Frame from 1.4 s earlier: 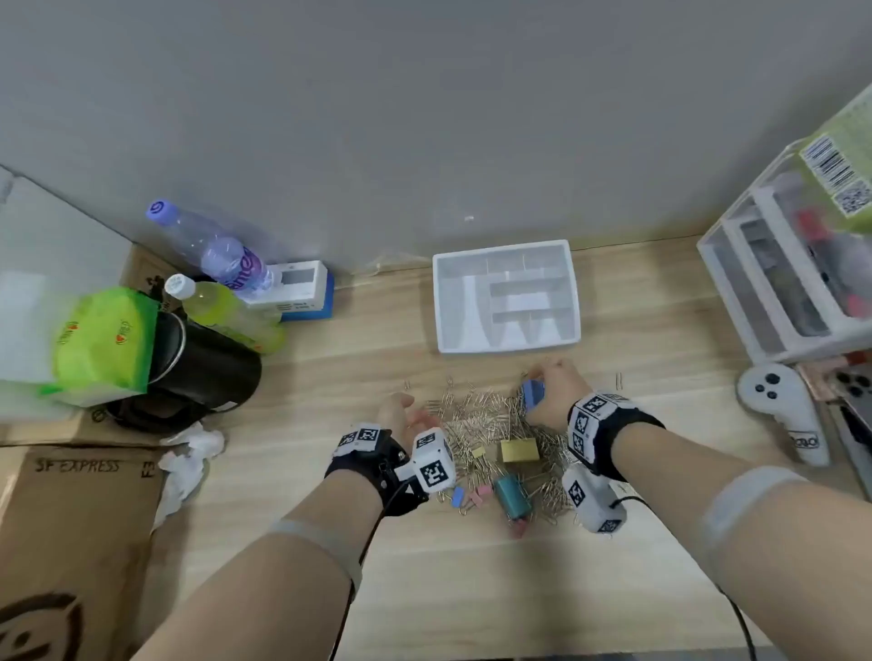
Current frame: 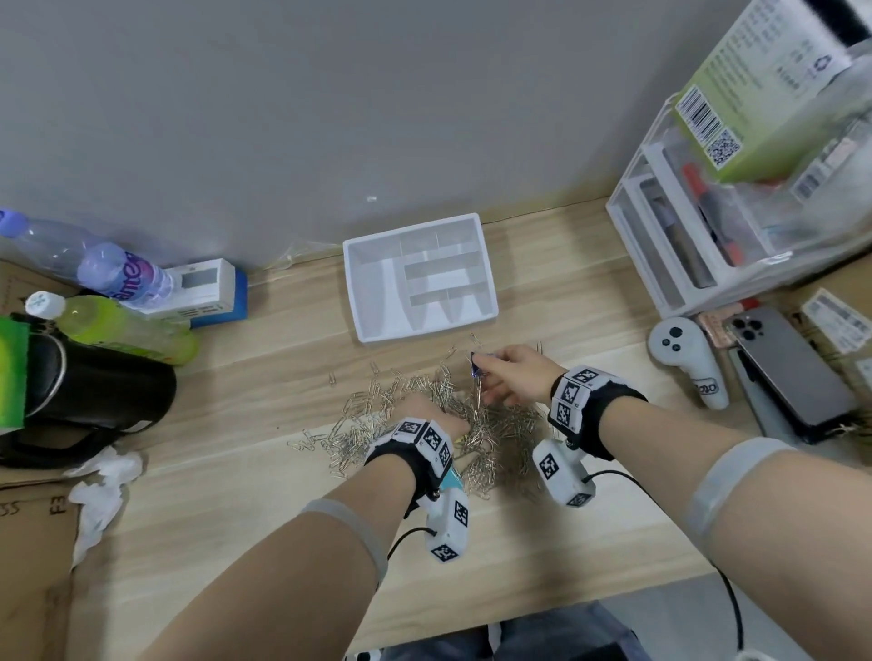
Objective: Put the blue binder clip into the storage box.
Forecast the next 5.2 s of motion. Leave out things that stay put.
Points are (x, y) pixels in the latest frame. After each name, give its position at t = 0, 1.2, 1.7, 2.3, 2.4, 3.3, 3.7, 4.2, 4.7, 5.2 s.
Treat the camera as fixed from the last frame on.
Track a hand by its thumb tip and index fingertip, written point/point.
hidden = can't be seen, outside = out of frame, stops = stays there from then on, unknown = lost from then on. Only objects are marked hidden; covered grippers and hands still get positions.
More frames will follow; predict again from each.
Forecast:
large blue binder clip: (474, 365) (436, 393) (431, 415) (411, 416) (408, 418) (386, 438) (381, 451) (368, 441) (358, 437) (367, 452)
large yellow binder clip: hidden (411, 430) (411, 438) (408, 443) (406, 444) hidden hidden hidden (336, 456) (344, 472)
large teal binder clip: (451, 480) (451, 480) (451, 480) (451, 480) (451, 480) (441, 478) (440, 478) (418, 455) (409, 402) (432, 431)
left hand: (466, 428)/(441, 425) (416, 407)/(425, 418) (437, 417)/(436, 425) (421, 422)/(418, 425) (416, 425)/(414, 424) (392, 445)/(389, 442) (387, 433)/(385, 445) (376, 422)/(367, 437) (360, 419)/(357, 434) (366, 436)/(363, 450)
right hand: (472, 354)/(483, 366) (419, 402)/(430, 400) (446, 415)/(440, 407) (458, 416)/(450, 414) (455, 414)/(451, 412) (455, 482)/(452, 440) (451, 507)/(433, 451) (436, 474)/(411, 438) (413, 412)/(406, 406) (433, 411)/(443, 440)

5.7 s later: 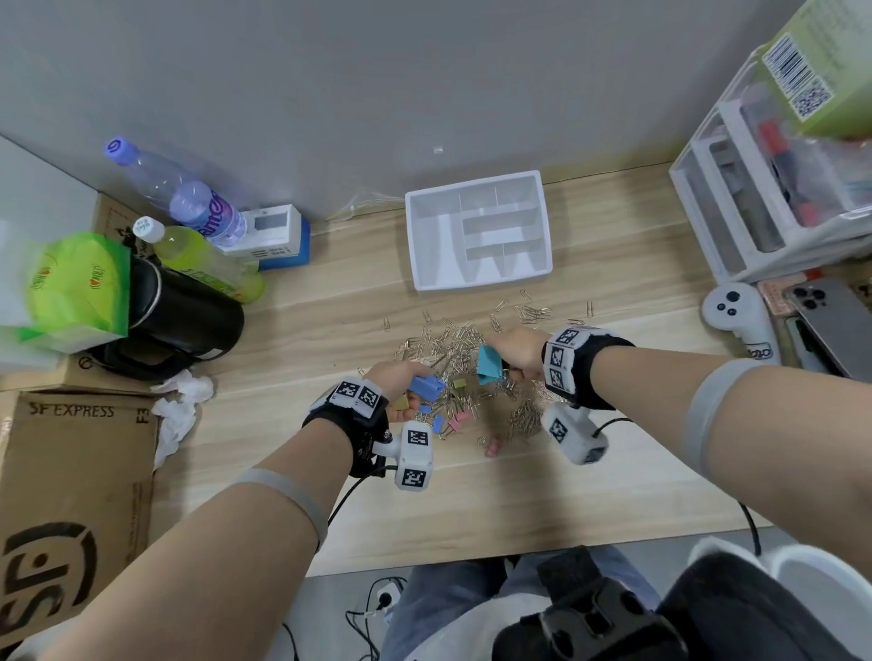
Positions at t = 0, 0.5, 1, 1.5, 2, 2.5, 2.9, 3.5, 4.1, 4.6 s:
large blue binder clip: (426, 387) (435, 380) (440, 380) (432, 371) (422, 337) (456, 285) (504, 217) (509, 220) (510, 226) (516, 231)
large yellow binder clip: (399, 402) (415, 394) (423, 389) (418, 378) (411, 351) (444, 292) (469, 246) (497, 230) (495, 238) (485, 240)
large teal binder clip: (489, 364) (462, 375) (463, 373) (457, 370) (441, 331) (471, 275) (516, 228) (515, 242) (508, 244) (525, 233)
left hand: (428, 373)/(423, 387) (446, 344)/(442, 377) (464, 333)/(463, 369) (458, 345)/(459, 355) (442, 310)/(438, 329) (455, 246)/(458, 281) (456, 226)/(465, 229) (494, 211)/(497, 211) (486, 224)/(487, 223) (472, 264)/(452, 244)
right hand: (494, 336)/(501, 364) (438, 356)/(459, 341) (441, 369)/(450, 329) (432, 355)/(460, 350) (445, 306)/(451, 324) (485, 246)/(491, 256) (514, 201)/(520, 196) (523, 216)/(518, 212) (516, 226)/(518, 219) (523, 219)/(525, 203)

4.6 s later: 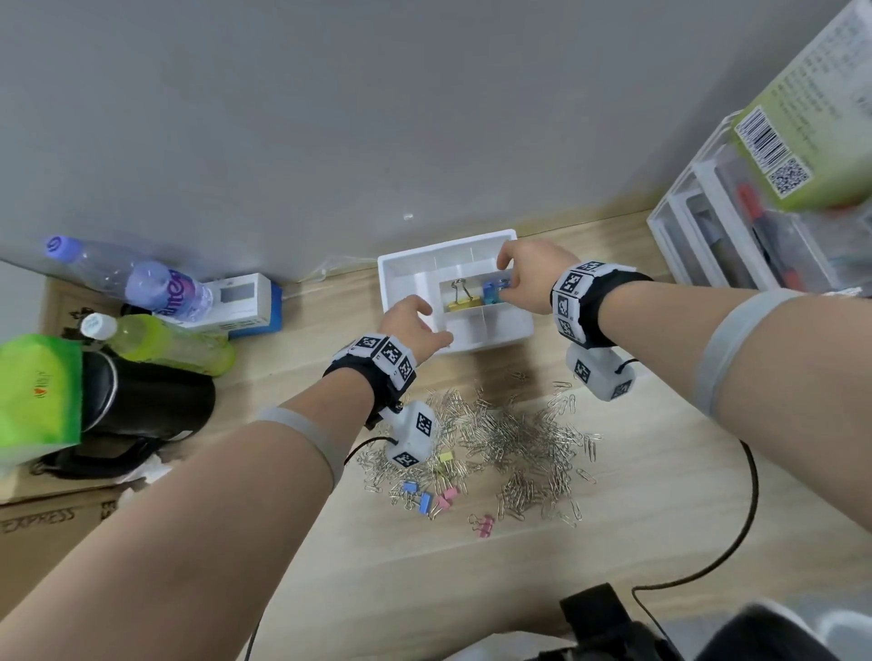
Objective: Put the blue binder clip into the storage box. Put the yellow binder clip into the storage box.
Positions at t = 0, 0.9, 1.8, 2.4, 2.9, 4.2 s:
small blue binder clips: (420, 497) (420, 497) (425, 498) (408, 480) hidden (416, 494)
left hand: (451, 334)/(429, 311) (410, 489)/(407, 468) (427, 505)/(414, 496) (408, 488)/(401, 488) (411, 487)/(403, 483) (419, 497)/(412, 496)
right hand: (500, 286)/(502, 267) (446, 458)/(448, 452) (450, 469)/(446, 466) (453, 454)/(461, 452) (450, 464)/(451, 457) (458, 464)/(452, 448)

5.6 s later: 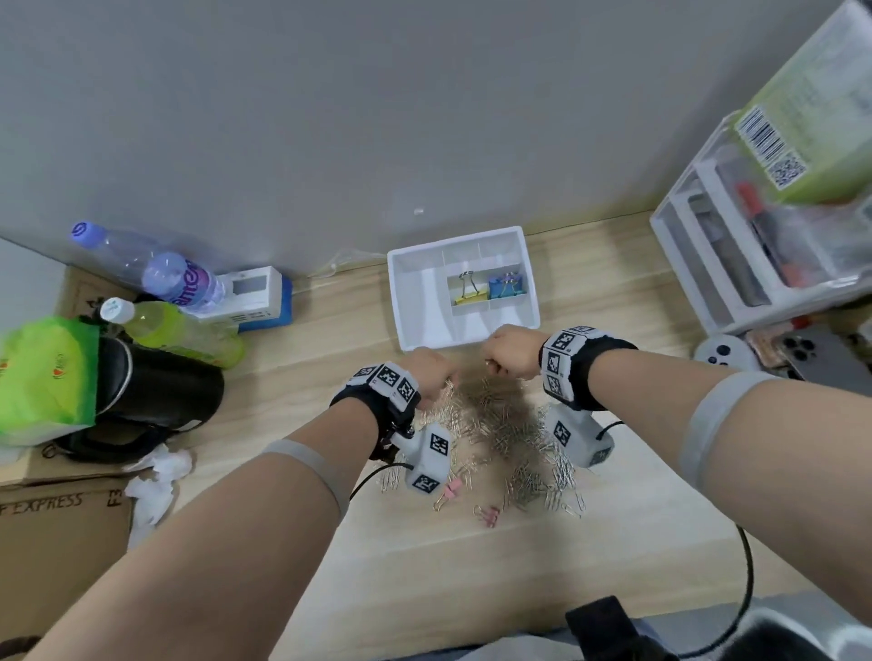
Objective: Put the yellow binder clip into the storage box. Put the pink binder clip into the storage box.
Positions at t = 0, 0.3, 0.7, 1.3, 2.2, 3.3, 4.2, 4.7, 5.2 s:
small pink binder clip: (452, 488) (452, 488) (452, 488) (452, 488) hidden hidden (434, 424) hidden hidden
left hand: (452, 369)/(451, 385) (465, 325)/(457, 327) (469, 316)/(476, 309) (471, 321)/(485, 304) (443, 489)/(442, 474) (450, 485)/(452, 474) (445, 428)/(451, 425) (470, 406)/(464, 393) (449, 375)/(444, 362)
right hand: (485, 356)/(489, 375) (507, 322)/(505, 328) (516, 309)/(505, 311) (516, 317)/(501, 314) (480, 517)/(476, 489) (480, 497)/(478, 480) (458, 410)/(455, 414) (463, 385)/(453, 392) (453, 367)/(444, 367)

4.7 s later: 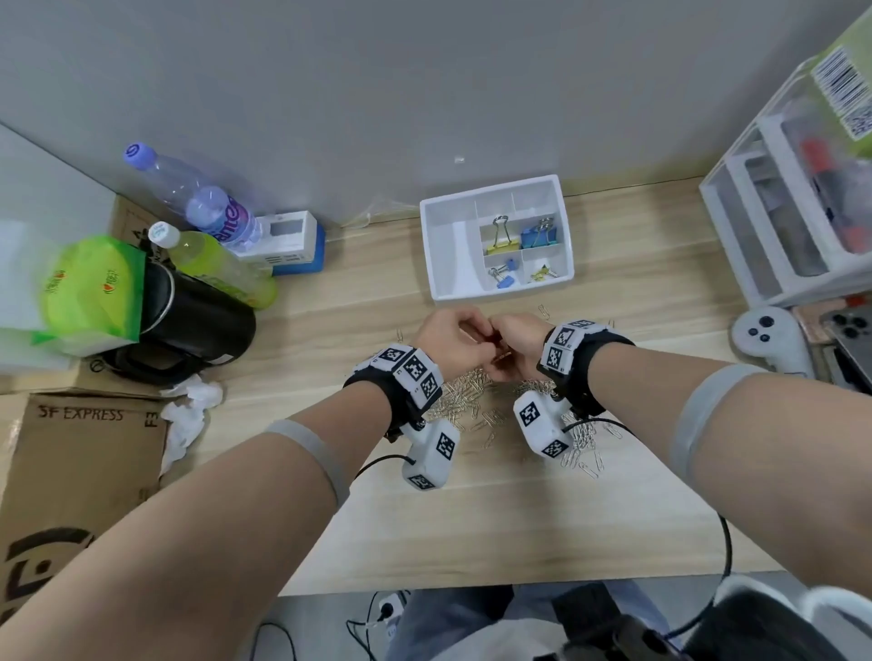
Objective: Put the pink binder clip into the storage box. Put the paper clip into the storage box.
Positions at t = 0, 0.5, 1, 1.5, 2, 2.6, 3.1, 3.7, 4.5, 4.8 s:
pile of silver paper clips: (484, 399) (484, 399) (484, 399) (484, 399) (484, 399) (484, 399) (492, 379) (492, 395) (505, 398) (517, 409)
left hand: (497, 352)/(492, 339) (477, 325)/(474, 310) (489, 252)/(478, 238) (464, 294)/(464, 297) (468, 293)/(467, 297) (438, 331)/(438, 330) (464, 382)/(452, 334) (433, 352)/(416, 334) (469, 365)/(470, 364) (496, 368)/(499, 351)
right hand: (491, 335)/(480, 342) (482, 317)/(473, 317) (494, 216)/(494, 215) (491, 206)/(483, 209) (495, 216)/(492, 213) (478, 228)/(465, 228) (503, 350)/(514, 319) (501, 351)/(501, 330) (511, 342)/(520, 322) (515, 356)/(524, 338)

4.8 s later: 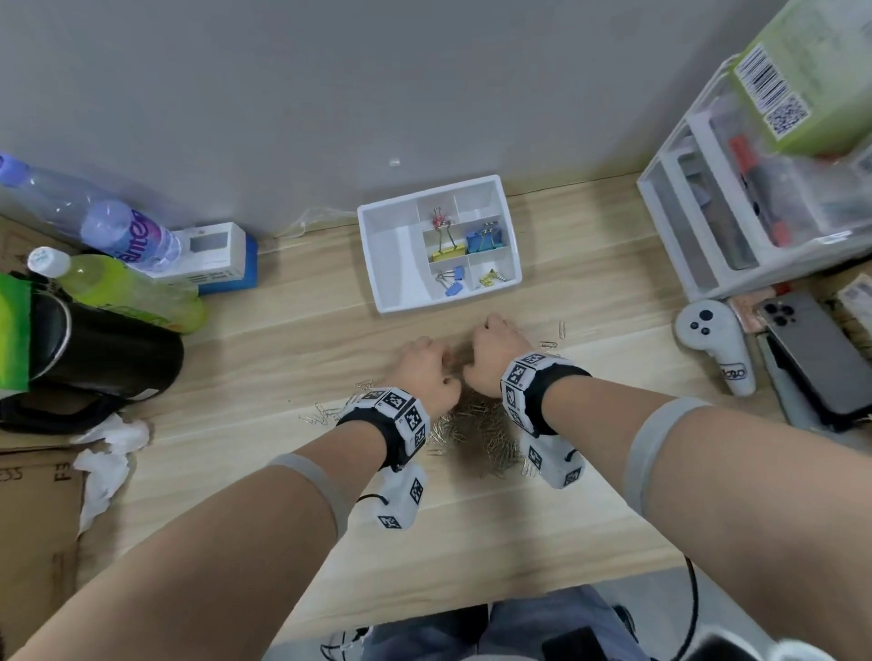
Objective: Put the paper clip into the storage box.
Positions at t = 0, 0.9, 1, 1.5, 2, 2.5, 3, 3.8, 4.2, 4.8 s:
pile of silver paper clips: (473, 425) (512, 435) (515, 429) (509, 440) (473, 415) (424, 414) (423, 420) (427, 412) (420, 414) (424, 400)
left hand: (450, 381)/(452, 362) (496, 399)/(510, 340) (503, 401)/(516, 340) (498, 396)/(493, 400) (429, 409)/(400, 375) (385, 445)/(333, 407) (426, 478)/(390, 392) (433, 456)/(405, 387) (428, 467)/(389, 389) (410, 414)/(417, 394)
right hand: (469, 367)/(477, 346) (517, 381)/(507, 360) (533, 373)/(527, 353) (524, 403)/(509, 397) (544, 470)/(500, 381) (472, 447)/(469, 361) (446, 462)/(427, 380) (434, 459)/(427, 375) (435, 472)/(425, 367) (436, 415)/(419, 394)

